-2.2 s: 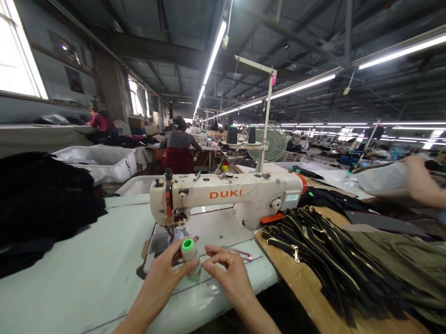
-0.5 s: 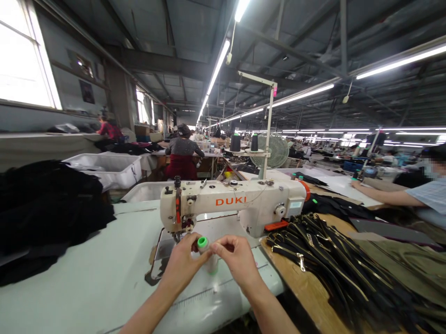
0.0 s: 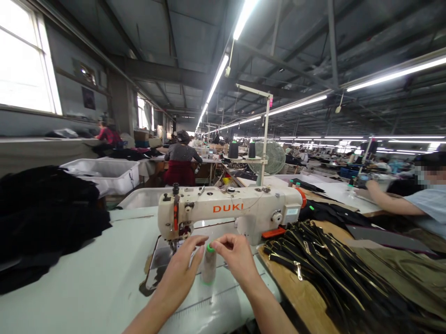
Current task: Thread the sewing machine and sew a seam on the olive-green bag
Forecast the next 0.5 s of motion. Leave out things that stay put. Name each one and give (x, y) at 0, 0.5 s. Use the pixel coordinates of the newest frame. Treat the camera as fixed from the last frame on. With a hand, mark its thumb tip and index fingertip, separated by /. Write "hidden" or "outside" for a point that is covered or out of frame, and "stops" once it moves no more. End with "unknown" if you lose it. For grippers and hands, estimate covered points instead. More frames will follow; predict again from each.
strand of white thread: (209, 243) (221, 232)
left hand: (204, 247)/(208, 240) (218, 225)/(215, 234)
right hand: (211, 242)/(211, 248) (226, 232)/(226, 237)

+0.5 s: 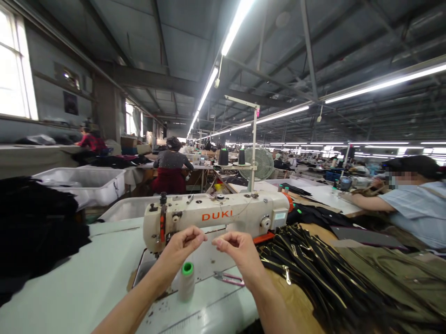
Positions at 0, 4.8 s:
strand of white thread: (210, 240) (173, 282)
left hand: (207, 234)/(204, 243) (178, 272)/(169, 288)
right hand: (214, 240)/(215, 245) (211, 308)/(206, 319)

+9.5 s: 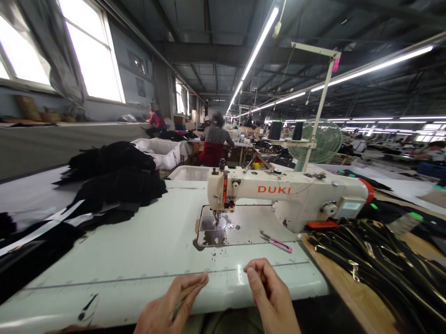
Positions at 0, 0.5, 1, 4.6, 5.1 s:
strand of white thread: (226, 271) (214, 279) (213, 278) (209, 275) (208, 284)
right hand: (251, 267)/(246, 280) (216, 286)/(211, 283) (228, 283)/(223, 289) (219, 278)/(216, 285) unknown

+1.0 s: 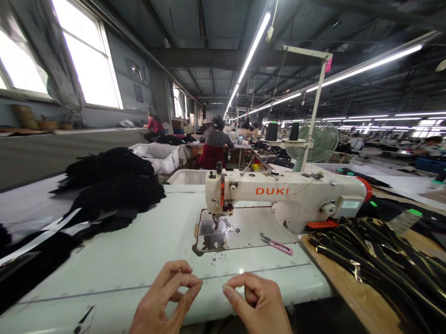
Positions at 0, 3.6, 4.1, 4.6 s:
strand of white thread: (213, 283) (208, 280) (207, 290) (206, 298)
right hand: (228, 288)/(223, 294) (218, 283)/(215, 291) unknown

